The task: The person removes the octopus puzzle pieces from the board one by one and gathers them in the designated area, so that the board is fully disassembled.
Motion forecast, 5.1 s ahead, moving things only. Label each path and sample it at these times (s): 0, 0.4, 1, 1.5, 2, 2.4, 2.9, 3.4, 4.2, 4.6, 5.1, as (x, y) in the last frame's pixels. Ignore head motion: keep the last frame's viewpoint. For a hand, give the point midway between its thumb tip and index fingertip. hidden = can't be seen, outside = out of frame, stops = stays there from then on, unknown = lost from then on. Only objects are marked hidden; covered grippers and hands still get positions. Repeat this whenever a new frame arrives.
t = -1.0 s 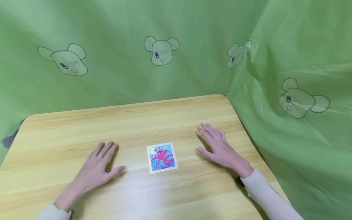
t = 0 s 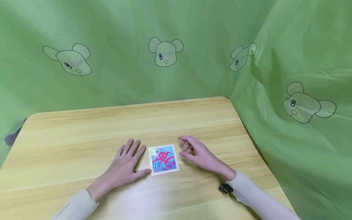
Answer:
light blue corner puzzle piece with red tip: (155, 153) (155, 153) (155, 153) (155, 153) (155, 153) (157, 152) (159, 151) (159, 151) (162, 147) (168, 144) (180, 143)
left hand: (156, 157) (160, 157) (162, 158) (161, 155) (161, 152) (161, 152) (161, 152) (161, 151) (161, 154) (163, 159) (163, 158)
right hand: (187, 145) (176, 151) (168, 154) (166, 153) (166, 152) (166, 150) (167, 149) (167, 150) (174, 145) (180, 142) (191, 141)

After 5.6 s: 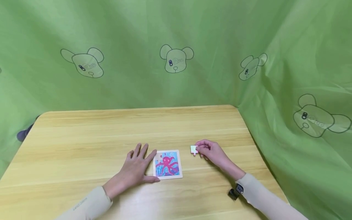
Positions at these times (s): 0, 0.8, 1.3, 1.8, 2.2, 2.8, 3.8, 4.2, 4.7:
right hand: (204, 147) (204, 146) (203, 145) (200, 149) (200, 149) (199, 150) (177, 159) (173, 159) (170, 159)

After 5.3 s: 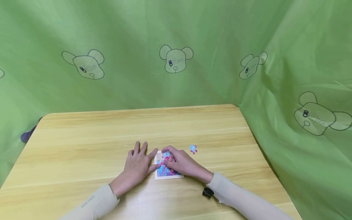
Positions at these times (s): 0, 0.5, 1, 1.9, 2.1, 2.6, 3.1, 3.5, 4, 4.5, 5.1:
puzzle piece with red octopus head: (167, 156) (169, 155) (169, 155) (170, 155) (175, 154) (185, 150) (195, 147) (202, 145) (204, 148) stops
left hand: (167, 156) (167, 156) (167, 156) (169, 158) (170, 161) stops
right hand: (172, 156) (176, 154) (176, 155) (181, 154) (185, 153) (195, 150) (206, 147) (213, 144) stops

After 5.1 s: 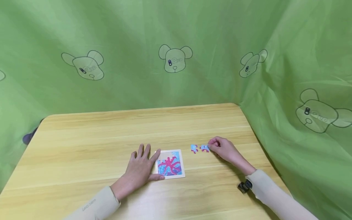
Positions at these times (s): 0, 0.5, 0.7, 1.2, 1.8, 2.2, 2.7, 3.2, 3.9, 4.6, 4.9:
right hand: (216, 144) (214, 147) (214, 147) (212, 148) (191, 159) (183, 160) (181, 160) (181, 160) (184, 153) (184, 154) (183, 156)

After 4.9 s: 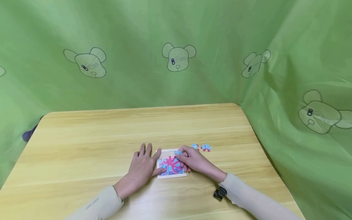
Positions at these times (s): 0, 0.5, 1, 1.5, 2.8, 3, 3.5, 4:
blue corner puzzle piece with tentacle: (178, 153) (179, 153) (180, 153) (189, 153) (211, 148) (214, 147) (218, 149) (217, 148)
right hand: (185, 156) (185, 156) (188, 155) (197, 154) (221, 146) (224, 145) (227, 147) (227, 146)

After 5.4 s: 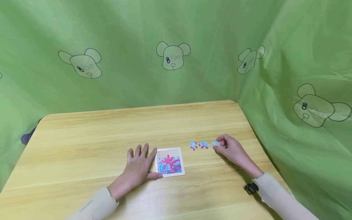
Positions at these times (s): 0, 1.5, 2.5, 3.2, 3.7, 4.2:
right hand: (223, 143) (192, 156) (172, 162) stops

